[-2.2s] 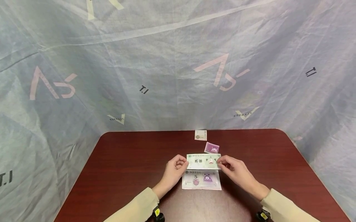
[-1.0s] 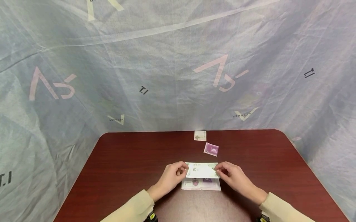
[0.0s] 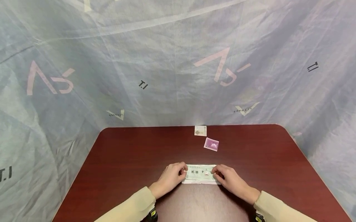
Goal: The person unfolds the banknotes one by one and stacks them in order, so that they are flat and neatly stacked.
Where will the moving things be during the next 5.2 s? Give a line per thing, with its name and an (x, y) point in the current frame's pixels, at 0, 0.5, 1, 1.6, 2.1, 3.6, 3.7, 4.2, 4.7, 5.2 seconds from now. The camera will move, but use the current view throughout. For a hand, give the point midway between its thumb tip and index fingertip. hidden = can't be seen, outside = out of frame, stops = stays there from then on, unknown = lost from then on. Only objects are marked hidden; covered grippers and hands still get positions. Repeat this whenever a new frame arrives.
left hand: (186, 172) (187, 173) (187, 174) (187, 172) (188, 153) (196, 129) (196, 130) (193, 133) (190, 133) (188, 134)

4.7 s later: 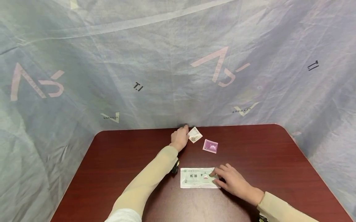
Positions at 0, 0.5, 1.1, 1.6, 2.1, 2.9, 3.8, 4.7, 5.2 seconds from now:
beige banknote: (195, 135) (193, 133) (194, 133) (193, 137) (193, 136) (191, 133) (192, 138) (197, 155) (200, 165)
left hand: (188, 135) (186, 136) (187, 135) (184, 139) (187, 138) (187, 134) (186, 139) (190, 156) (194, 165)
right hand: (212, 180) (213, 179) (213, 179) (213, 179) (213, 179) (213, 179) (212, 180) (212, 176) (211, 160)

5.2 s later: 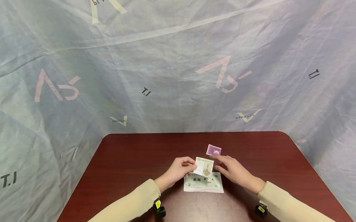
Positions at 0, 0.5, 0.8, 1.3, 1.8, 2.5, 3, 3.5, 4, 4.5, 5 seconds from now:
beige banknote: (204, 167) (206, 165) (207, 164) (204, 164) (205, 168) (203, 172) (203, 179) stops
left hand: (197, 168) (193, 164) (192, 164) (190, 166) (190, 169) (190, 172) (189, 178) (189, 181) (188, 181) (189, 180) (199, 160)
right hand: (214, 163) (218, 168) (222, 164) (220, 165) (219, 169) (217, 173) (216, 180) (215, 182) stops

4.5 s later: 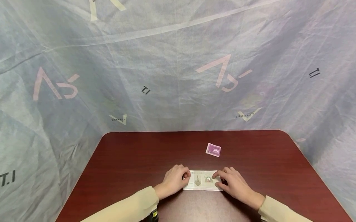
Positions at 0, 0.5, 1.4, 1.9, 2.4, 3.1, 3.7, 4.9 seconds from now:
small magenta banknote: (213, 150) (213, 150) (213, 150) (213, 149) (213, 149) (208, 147) (208, 149) (203, 169)
left hand: (188, 178) (198, 159) (210, 147) (210, 146) (209, 146) (203, 143) (203, 145) (198, 164)

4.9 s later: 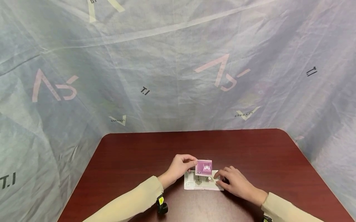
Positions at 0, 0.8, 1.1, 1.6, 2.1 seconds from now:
small magenta banknote: (204, 168) (207, 176) (205, 171) (204, 173) (203, 178)
left hand: (199, 163) (198, 169) (192, 167) (191, 169) (192, 175)
right hand: (217, 181) (216, 175) (220, 173) (217, 174) (216, 182)

